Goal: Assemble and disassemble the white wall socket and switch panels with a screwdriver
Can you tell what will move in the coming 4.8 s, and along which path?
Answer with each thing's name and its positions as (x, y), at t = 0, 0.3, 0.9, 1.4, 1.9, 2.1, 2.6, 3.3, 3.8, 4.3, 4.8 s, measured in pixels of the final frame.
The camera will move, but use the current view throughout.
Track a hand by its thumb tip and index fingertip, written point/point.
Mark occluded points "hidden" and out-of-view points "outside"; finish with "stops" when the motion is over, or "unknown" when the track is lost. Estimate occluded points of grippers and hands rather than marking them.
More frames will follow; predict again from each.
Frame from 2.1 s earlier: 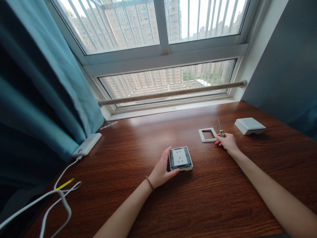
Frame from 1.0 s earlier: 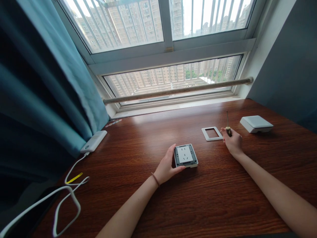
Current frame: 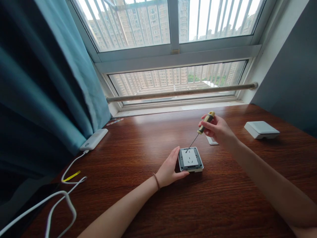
yellow and black screwdriver: (201, 130) (192, 137) (191, 140) (191, 141) (189, 141) (187, 143) (190, 142) stops
right hand: (202, 122)/(203, 119) (190, 135)/(194, 130) (187, 141)/(192, 135) (188, 141)/(192, 136) (188, 146)/(188, 125) (189, 146)/(185, 128) (191, 137)/(190, 129) (191, 139)/(189, 128) (193, 137)/(189, 125) (191, 136)/(192, 126) (191, 138)/(190, 128)

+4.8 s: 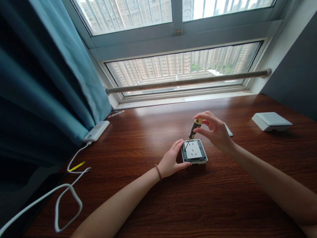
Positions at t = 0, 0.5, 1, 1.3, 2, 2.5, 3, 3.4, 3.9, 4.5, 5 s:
right hand: (195, 130)/(194, 119) (196, 131)/(191, 118) (198, 128)/(192, 115) (196, 130)/(195, 120) (199, 124)/(195, 114) (195, 130)/(194, 117) (196, 127)/(196, 120) (196, 129)/(195, 119) (197, 129)/(196, 118) (199, 126)/(195, 113) (198, 127)/(196, 113)

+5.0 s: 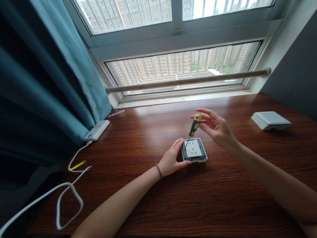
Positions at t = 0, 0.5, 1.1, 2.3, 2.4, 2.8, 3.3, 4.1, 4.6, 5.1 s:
yellow and black screwdriver: (193, 130) (193, 129) (192, 130) (194, 131) (195, 131) (195, 130) (195, 129) (204, 135) (203, 135) (208, 130)
right hand: (198, 126)/(196, 111) (198, 125)/(194, 112) (197, 128)/(193, 113) (196, 128)/(197, 116) (196, 127)/(197, 115) (196, 127)/(198, 116) (197, 126)/(199, 114) (193, 131)/(195, 126) (193, 132)/(195, 127) (212, 111)/(210, 117)

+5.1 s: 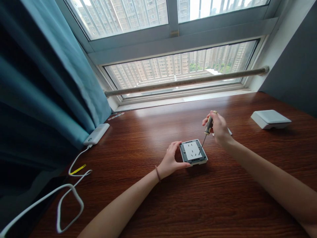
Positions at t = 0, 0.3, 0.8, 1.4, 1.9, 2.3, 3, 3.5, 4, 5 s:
yellow and black screwdriver: (207, 131) (196, 131) (195, 134) (195, 134) (191, 136) (193, 133) (192, 129) (192, 130) (194, 132) (184, 147)
right hand: (210, 111)/(208, 118) (200, 118)/(201, 122) (197, 123)/(199, 125) (197, 124)/(198, 126) (193, 134)/(193, 124) (195, 126)/(194, 117) (198, 122)/(195, 113) (200, 125)/(195, 113) (199, 126)/(197, 118) (187, 146)/(184, 140)

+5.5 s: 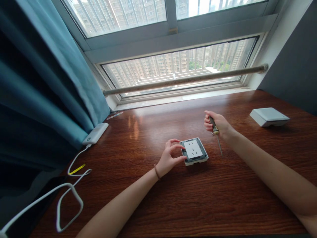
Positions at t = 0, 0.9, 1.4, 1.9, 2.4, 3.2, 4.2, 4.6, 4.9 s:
yellow and black screwdriver: (215, 130) (204, 138) (206, 135) (200, 128) (194, 133) (196, 133) (193, 135) stops
left hand: (187, 158)/(185, 150) (185, 150)/(187, 152) (183, 151)/(181, 145) (190, 165)/(184, 142) stops
right hand: (203, 113)/(207, 119) (192, 145)/(196, 140) (192, 134)/(198, 132) (202, 115)/(203, 123) (188, 134)/(194, 131) (190, 134)/(196, 132) (194, 138)/(193, 118) stops

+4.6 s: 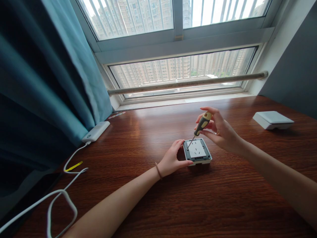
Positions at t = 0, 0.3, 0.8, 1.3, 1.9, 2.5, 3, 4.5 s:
right hand: (200, 132)/(200, 110) (200, 133)/(199, 112) (202, 126)/(201, 112) (204, 121)/(202, 109) (202, 132)/(198, 117) (201, 128)/(201, 117) (202, 125)/(202, 112) (202, 130)/(201, 116)

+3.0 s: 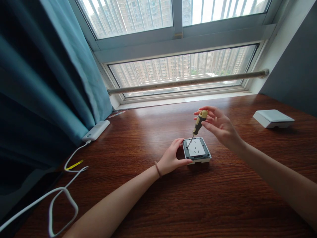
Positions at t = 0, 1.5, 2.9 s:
yellow and black screwdriver: (198, 127) (197, 129) (210, 137)
left hand: (193, 163)/(188, 140) (193, 163)/(188, 139) (188, 152)/(188, 149)
right hand: (201, 124)/(201, 111) (201, 128)/(200, 115) (196, 129)/(199, 125)

